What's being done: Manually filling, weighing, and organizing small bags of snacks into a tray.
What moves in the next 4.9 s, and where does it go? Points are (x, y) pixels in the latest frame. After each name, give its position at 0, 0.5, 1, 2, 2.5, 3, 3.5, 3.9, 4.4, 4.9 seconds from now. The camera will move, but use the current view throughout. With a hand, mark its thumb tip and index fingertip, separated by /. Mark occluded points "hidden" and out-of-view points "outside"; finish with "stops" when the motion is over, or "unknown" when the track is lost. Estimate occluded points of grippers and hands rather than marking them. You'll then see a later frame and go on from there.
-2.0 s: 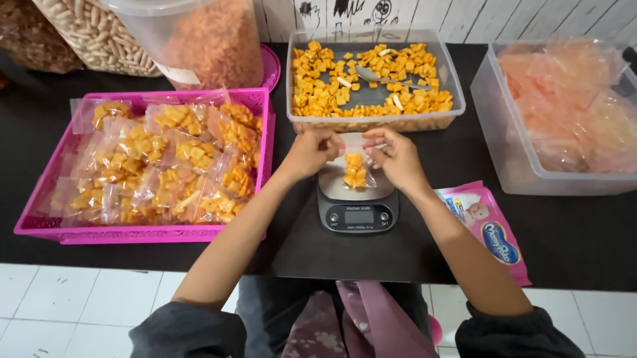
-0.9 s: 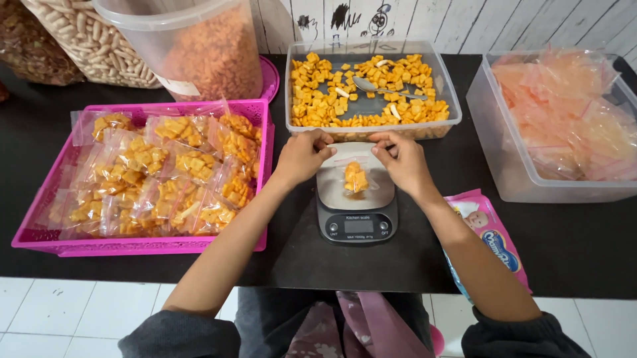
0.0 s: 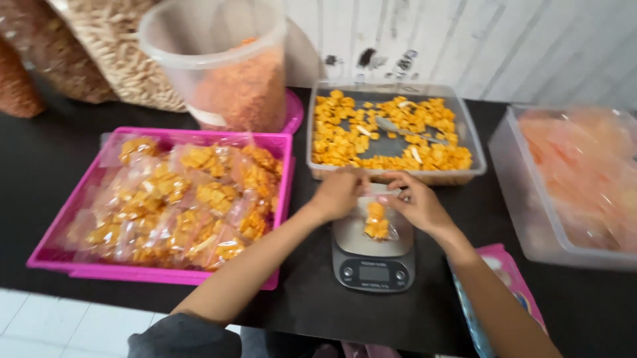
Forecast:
small clear zip bag of yellow crackers: (376, 218) (321, 197) (147, 205) (85, 211) hidden hidden hidden hidden hidden hidden
small clear zip bag: hidden hidden hidden hidden hidden hidden hidden hidden (538, 109) (407, 90)
left hand: (366, 189)/(367, 188) (316, 178)/(315, 177) (124, 193)/(115, 182) (84, 199)/(66, 183) (365, 161)/(374, 139) (534, 185)/(546, 168) (571, 167)/(581, 154) (584, 145)/(579, 144) (551, 91)/(551, 97) (391, 81)/(392, 84)
right hand: (381, 199)/(384, 175) (336, 178)/(339, 178) (152, 176)/(148, 159) (128, 200)/(101, 186) (400, 159)/(394, 146) (615, 183)/(612, 175) (590, 187)/(585, 177) (600, 182)/(622, 156) (590, 168)/(588, 155) (421, 110)/(416, 101)

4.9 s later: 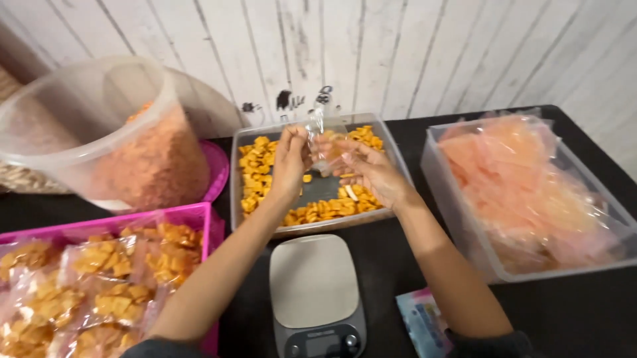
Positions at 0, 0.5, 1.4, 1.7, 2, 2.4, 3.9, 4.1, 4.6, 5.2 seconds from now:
small clear zip bag: (324, 137) (323, 152) (319, 165) (315, 164) (327, 171) (325, 175) (286, 162) (289, 164) (291, 165) (304, 172)
metal spoon: (335, 166) (335, 166) (335, 166) (335, 166) hidden hidden (337, 176) (339, 178) (363, 154) (330, 159)
left hand: (305, 132)/(307, 134) (307, 161)/(302, 150) (313, 172)/(312, 177) (315, 177)/(310, 184) (334, 185)/(327, 165) (331, 187)/(325, 157) (298, 160)/(288, 155) (300, 166)/(291, 160) (298, 167)/(291, 162) (320, 185)/(305, 167)
right hand: (343, 155)/(338, 144) (340, 153)/(355, 142) (338, 171)/(340, 160) (334, 176)/(325, 174) (336, 174)/(333, 162) (326, 183)/(322, 171) (348, 145)/(342, 152) (338, 157)/(335, 155) (387, 130)/(384, 124) (330, 148)/(333, 131)

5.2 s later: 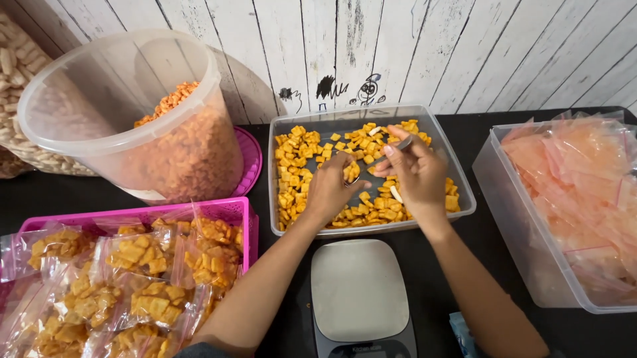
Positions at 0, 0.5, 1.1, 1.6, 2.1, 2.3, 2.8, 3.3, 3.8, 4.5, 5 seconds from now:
small clear zip bag: (350, 171) (353, 174) (355, 175) (357, 177) (351, 169) (324, 158) (325, 158) (332, 161) (350, 172) (329, 174) (326, 174)
metal spoon: (383, 159) (379, 165) (372, 173) (376, 177) (392, 160) (415, 139) (371, 179) (404, 153) (365, 171) (409, 162) (368, 183)
left hand: (368, 186)/(352, 166) (364, 186)/(355, 169) (368, 190)/(357, 170) (380, 184)/(367, 166) (381, 179)/(369, 148) (346, 150)/(333, 137) (344, 153)/(332, 138) (340, 165)/(336, 146) (363, 184)/(358, 152) (337, 150)/(340, 132) (346, 151)/(338, 137)
right hand: (390, 148)/(394, 128) (382, 159)/(382, 132) (371, 173)/(363, 150) (370, 170)/(366, 148) (416, 154)/(416, 133) (448, 129)/(444, 114) (391, 160)/(387, 153) (444, 133)/(442, 121) (365, 176)/(359, 156) (439, 139)/(440, 126) (389, 159)/(387, 149)

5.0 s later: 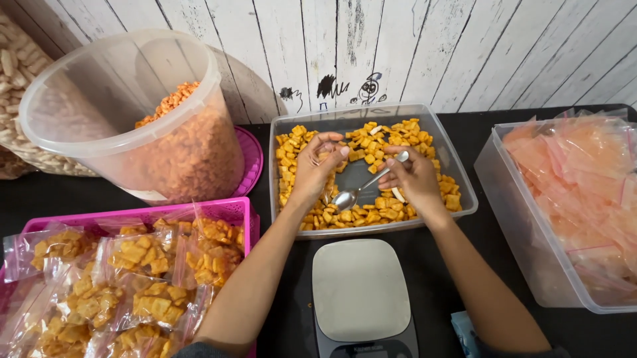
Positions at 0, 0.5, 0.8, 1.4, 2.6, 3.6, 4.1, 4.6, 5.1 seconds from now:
small clear zip bag: (327, 173) (324, 166) (323, 161) (348, 169) (369, 169) (380, 199) (360, 302) stops
metal spoon: (369, 182) (373, 182) (382, 172) (369, 174) (386, 176) stops
left hand: (347, 150)/(340, 136) (347, 155)/(335, 134) (337, 157)/(330, 136) (367, 180)/(357, 138) (374, 165)/(370, 150) (380, 176)/(379, 165) (343, 279)/(350, 272) (343, 273)/(341, 245) (342, 274)/(342, 251)
right hand: (391, 158)/(388, 148) (397, 160)/(395, 151) (412, 150)/(410, 140) (371, 179)/(363, 164) (381, 163)/(382, 159) (387, 174)/(384, 168) (363, 280)/(360, 276) (383, 269)/(379, 257) (386, 271)/(380, 262)

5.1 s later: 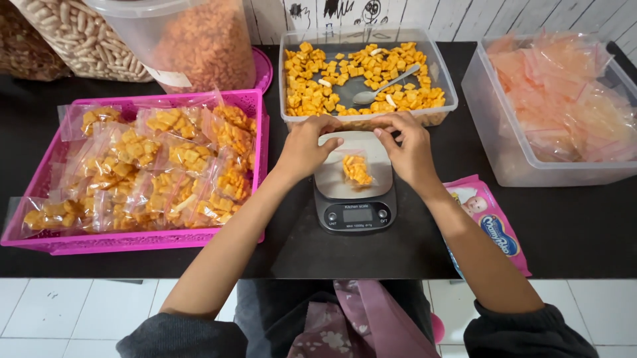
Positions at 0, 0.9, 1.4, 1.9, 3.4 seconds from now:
small clear zip bag: (356, 168) (349, 153) (213, 142) (26, 142) hidden
left hand: (339, 142)/(340, 125) (349, 138)/(351, 131) (202, 127)/(199, 120) outside (343, 104)/(346, 90)
right hand: (375, 131)/(370, 121) (354, 139)/(351, 129) (235, 113)/(228, 108) (40, 122)/(28, 116) (395, 85)/(393, 79)

